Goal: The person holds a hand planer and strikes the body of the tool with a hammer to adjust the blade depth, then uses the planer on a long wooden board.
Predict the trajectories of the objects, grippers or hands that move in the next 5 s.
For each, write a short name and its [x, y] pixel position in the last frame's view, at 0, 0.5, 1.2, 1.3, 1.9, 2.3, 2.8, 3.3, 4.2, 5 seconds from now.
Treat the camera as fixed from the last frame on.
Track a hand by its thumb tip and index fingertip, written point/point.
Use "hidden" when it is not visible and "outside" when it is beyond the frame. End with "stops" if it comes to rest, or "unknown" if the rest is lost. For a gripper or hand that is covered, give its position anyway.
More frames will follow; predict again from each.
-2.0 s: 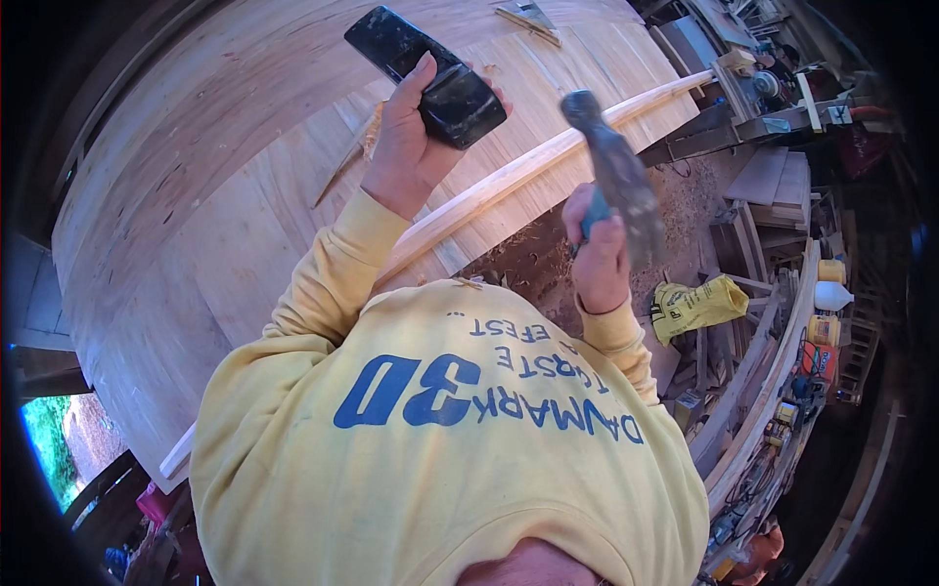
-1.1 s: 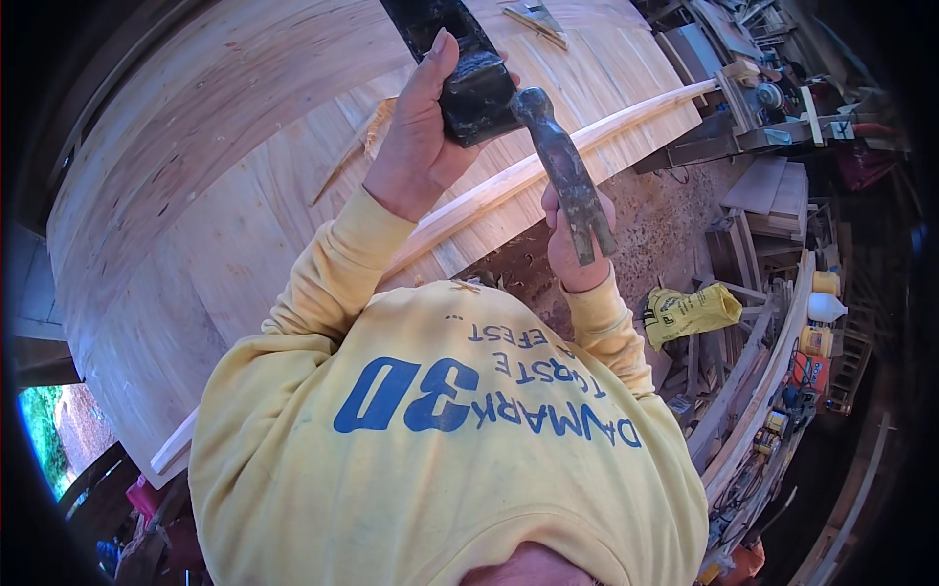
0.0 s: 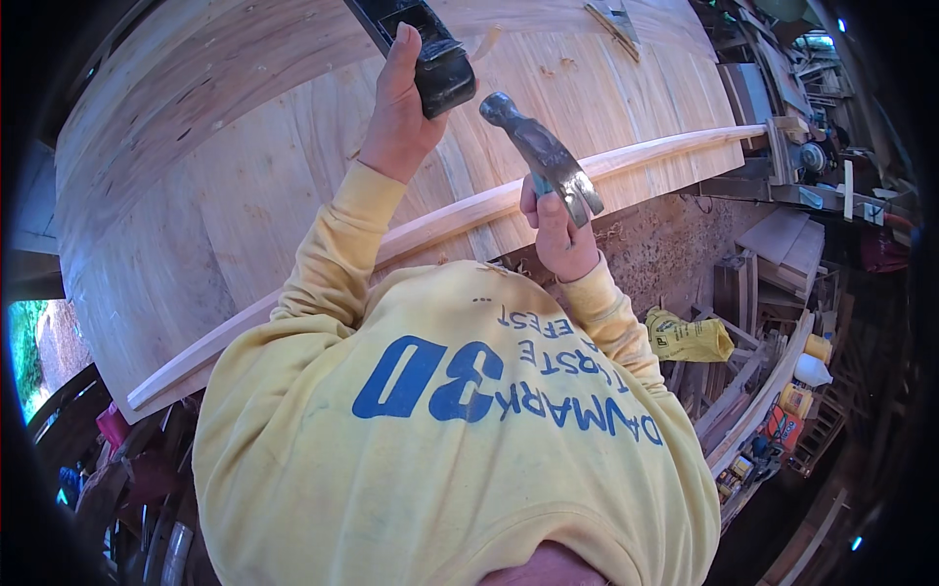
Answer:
black wooden hand plane: [417, 38] [411, 39] [442, 33] [424, 33] [413, 64] [409, 60] [397, 65] [404, 77] [411, 81] [411, 80]
claw hammer with blue handle: [544, 168] [522, 146] [562, 160] stops
metal plane blade: [439, 59] [445, 84] [496, 93] [498, 95] [470, 94] [480, 96] [463, 99] [474, 117] [440, 123] [423, 128]
left hand: [395, 23]/[445, 32] [391, 51]/[426, 56] [432, 60]/[444, 50] [418, 51]/[431, 45] [453, 93]/[460, 76] [462, 112]/[450, 80] [453, 108]/[445, 78] [424, 110]/[438, 87] [367, 94]/[417, 80] [345, 95]/[420, 77]
right hand: [532, 177]/[529, 193] [518, 149]/[544, 142] [490, 124]/[519, 102] [495, 121]/[523, 105] [479, 108]/[479, 112] [499, 101]/[486, 102] [455, 128]/[471, 105] [465, 143]/[490, 125] [421, 157]/[460, 99] [429, 156]/[448, 113]

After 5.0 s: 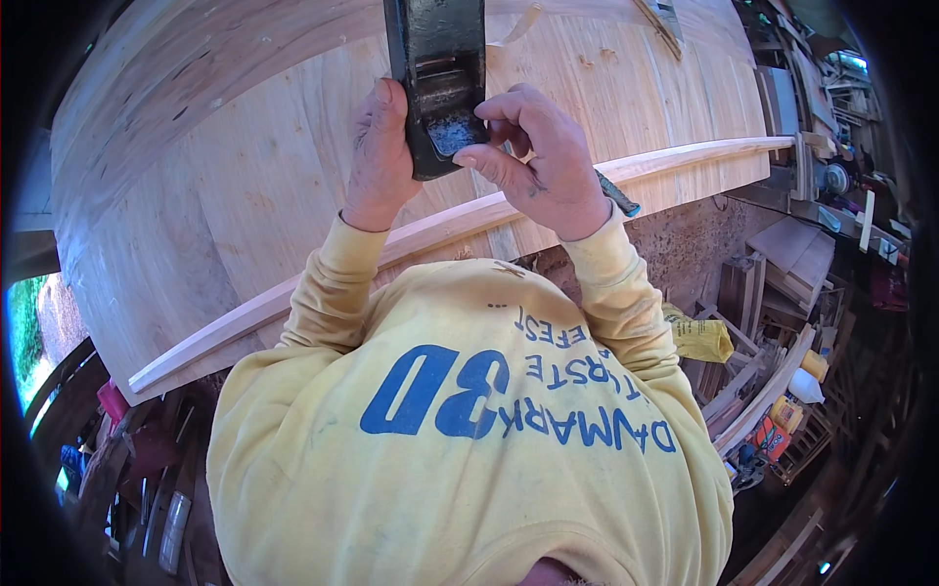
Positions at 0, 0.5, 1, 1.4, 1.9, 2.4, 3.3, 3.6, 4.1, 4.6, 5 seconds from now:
black wooden hand plane: [440, 66] [440, 69] [442, 65] [450, 68] [429, 60] [396, 34] [403, 30] [401, 29] [408, 28] [425, 17] [448, 13]
claw hammer with blue handle: [609, 189] [609, 189] [609, 189] [609, 189] [546, 138] [536, 152] [558, 145] [558, 171] [506, 190] [508, 196] [580, 203]
metal plane blade: [452, 126] [447, 130] [449, 127] [453, 129] [440, 122] [417, 71] [424, 73] [427, 85] [427, 72] [440, 85] [466, 99]
left hand: [361, 82]/[450, 60] [351, 85]/[449, 61] [352, 82]/[443, 55] [362, 82]/[458, 64] [359, 74]/[438, 52] [319, 52]/[397, 17] [321, 50]/[409, 16] [322, 58]/[414, 20] [334, 43]/[425, 18] [342, 35]/[443, 16] [331, 49]/[445, 7]
right hand: [457, 160]/[483, 113] [453, 164]/[485, 119] [457, 168]/[499, 125] [462, 172]/[501, 128] [537, 140]/[559, 123] [528, 174]/[546, 158] [537, 182]/[533, 162] [542, 190]/[538, 175] [533, 212]/[511, 219] [531, 217]/[521, 211] [584, 213]/[554, 201]

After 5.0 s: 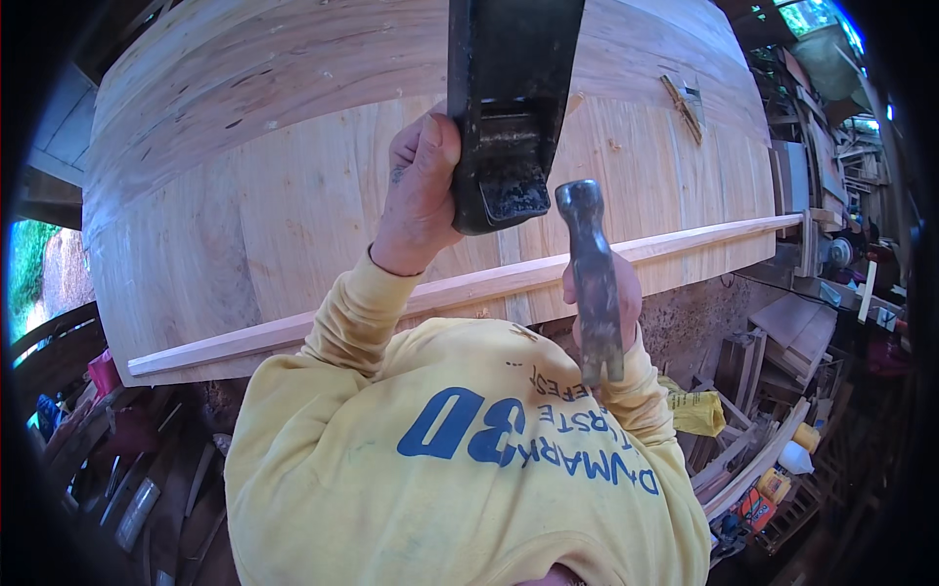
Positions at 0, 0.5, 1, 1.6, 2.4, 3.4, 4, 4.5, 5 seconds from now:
black wooden hand plane: [508, 103] [500, 89] [494, 86] [471, 104] [531, 74] [806, 35] [808, 64] [794, 66] [804, 59]
claw hammer with blue handle: [594, 286] [575, 313] [562, 249] [631, 253] [593, 274] [692, 259] [717, 311] [683, 303] [673, 308]
metal plane blade: [512, 185] [508, 158] [503, 147] [518, 164] [550, 148] [757, 135] [750, 165] [743, 156] [748, 167]
left hand: [407, 120]/[503, 91] [419, 84]/[515, 81] [413, 90]/[504, 82] [507, 131]/[539, 125] [555, 100]/[566, 115] [821, 109]/[788, 98] [822, 142]/[769, 128] [803, 137]/[769, 125] [814, 137]/[766, 118]
right hand: [597, 297]/[572, 281] [582, 324]/[566, 293] [570, 268]/[563, 261] [626, 280]/[600, 273] [611, 296]/[604, 273] [717, 311]/[723, 268] [734, 365]/[734, 302] [717, 338]/[723, 293] [693, 354]/[711, 298]

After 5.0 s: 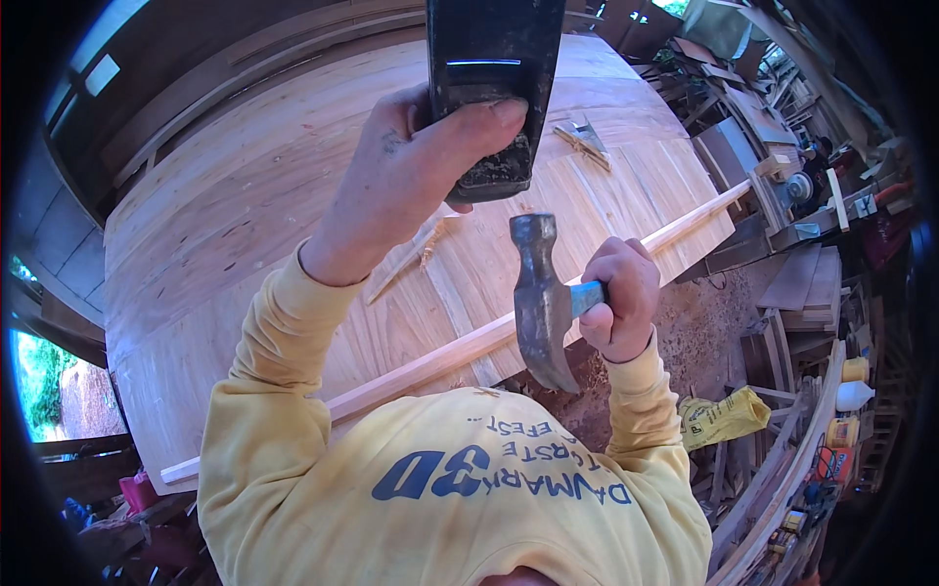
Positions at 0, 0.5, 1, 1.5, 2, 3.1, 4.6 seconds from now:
black wooden hand plane: [491, 67] [488, 56] outside [209, 21] [258, 20] [286, 9] [280, 26]
claw hammer with blue handle: [560, 300] [561, 319] [564, 257] [448, 277] [460, 304] [480, 268] [486, 275]
metal plane blade: [497, 166] [497, 148] [438, 66] [267, 142] [306, 132] [333, 142] [330, 158]
left hand: [509, 112]/[512, 124] [502, 100]/[511, 104] outside [227, 47]/[287, 65] [285, 86]/[313, 49] [311, 73]/[332, 53] [307, 63]/[340, 79]
right hand: [570, 322]/[594, 278] [572, 337]/[588, 275] [577, 285]/[591, 221] [461, 317]/[479, 220] [481, 322]/[493, 234] [499, 320]/[514, 224] [502, 310]/[516, 225]

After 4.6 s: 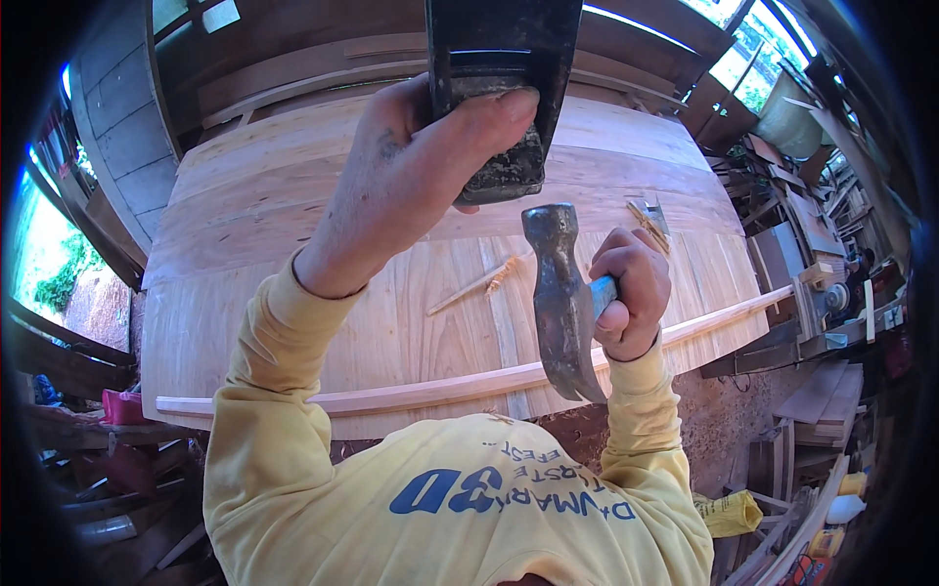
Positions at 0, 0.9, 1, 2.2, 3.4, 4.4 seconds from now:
black wooden hand plane: [500, 59] [516, 72] [522, 87] [481, 178] [533, 277] [547, 287]
claw hammer with blue handle: [575, 300] [616, 308] [612, 317] [588, 316] [562, 363] hidden
metal plane blade: [506, 170] [521, 173] [512, 191] [501, 250] hidden hidden
left hand: [526, 98]/[522, 115] [545, 122]/[538, 139] [531, 155]/[523, 143] [498, 219]/[500, 192] [518, 264]/[519, 201] [527, 269]/[527, 207]
right hand: [588, 326]/[602, 270] [627, 324]/[626, 274] [623, 334]/[620, 286] [589, 332]/[565, 330] [562, 340]/[556, 347] [549, 343]/[554, 350]

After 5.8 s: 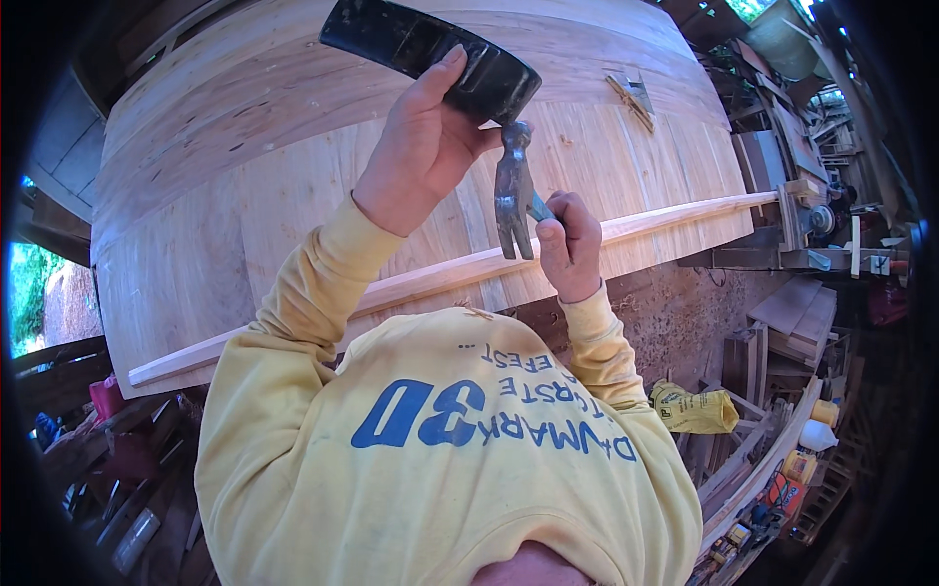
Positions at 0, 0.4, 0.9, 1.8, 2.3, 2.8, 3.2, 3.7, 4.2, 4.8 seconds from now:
black wooden hand plane: [433, 56] [451, 61] [481, 20] [497, 11] [503, 20] [564, 166] [557, 157] [461, 59] [468, 53] [478, 22]
claw hammer with blue handle: [522, 196] [521, 216] [606, 193] [639, 201] [642, 190] [668, 185] [659, 209] [497, 246] [559, 173] [586, 185]
metal plane blade: [481, 84] [508, 89] [525, 94] [536, 75] [530, 113] [527, 104] [524, 98] [520, 90] [522, 89] [513, 105]
left hand: [461, 52]/[487, 54] [478, 59]/[521, 73] [513, 59]/[518, 53] [519, 23]/[523, 37] [534, 82]/[521, 60] [525, 151]/[539, 70] [527, 146]/[528, 72] [488, 54]/[520, 60] [498, 59]/[514, 59] [521, 59]/[524, 58]
right hand: [536, 220]/[549, 219] [534, 229]/[550, 215] [593, 207]/[571, 198] [626, 210]/[587, 184] [650, 209]/[589, 199] [643, 222]/[579, 221] [602, 224]/[567, 226] [509, 251]/[546, 229] [559, 202]/[579, 203] [595, 204]/[568, 197]

